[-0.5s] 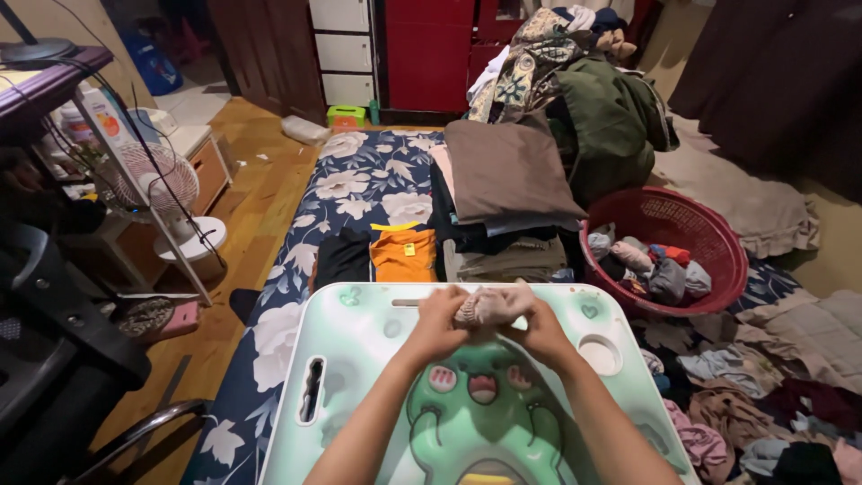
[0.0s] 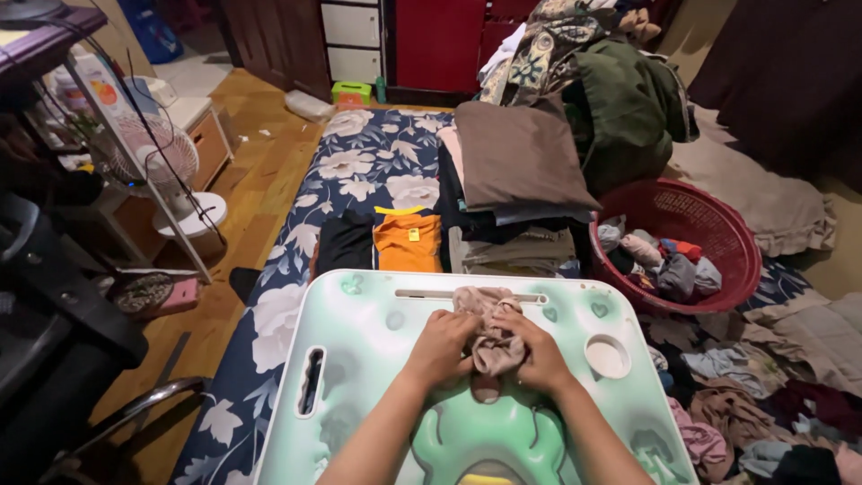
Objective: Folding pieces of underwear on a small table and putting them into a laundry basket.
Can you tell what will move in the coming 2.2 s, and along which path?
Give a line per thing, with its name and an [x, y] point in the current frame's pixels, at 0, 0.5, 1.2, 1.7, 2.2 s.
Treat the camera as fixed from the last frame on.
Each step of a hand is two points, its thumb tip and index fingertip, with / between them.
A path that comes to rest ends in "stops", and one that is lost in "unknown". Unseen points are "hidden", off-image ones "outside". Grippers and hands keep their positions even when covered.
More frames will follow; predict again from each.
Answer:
beige-pink underwear: [490, 334] [493, 326] [495, 311] [508, 307] [510, 307]
left hand: [478, 354]/[480, 326] [483, 326]/[478, 320] [488, 297]/[484, 292] [495, 299]/[491, 302] [510, 301]/[496, 303]
right hand: [501, 356]/[496, 322] [509, 325]/[513, 319] [500, 299]/[513, 306] [501, 311]/[510, 317] [514, 299]/[507, 299]

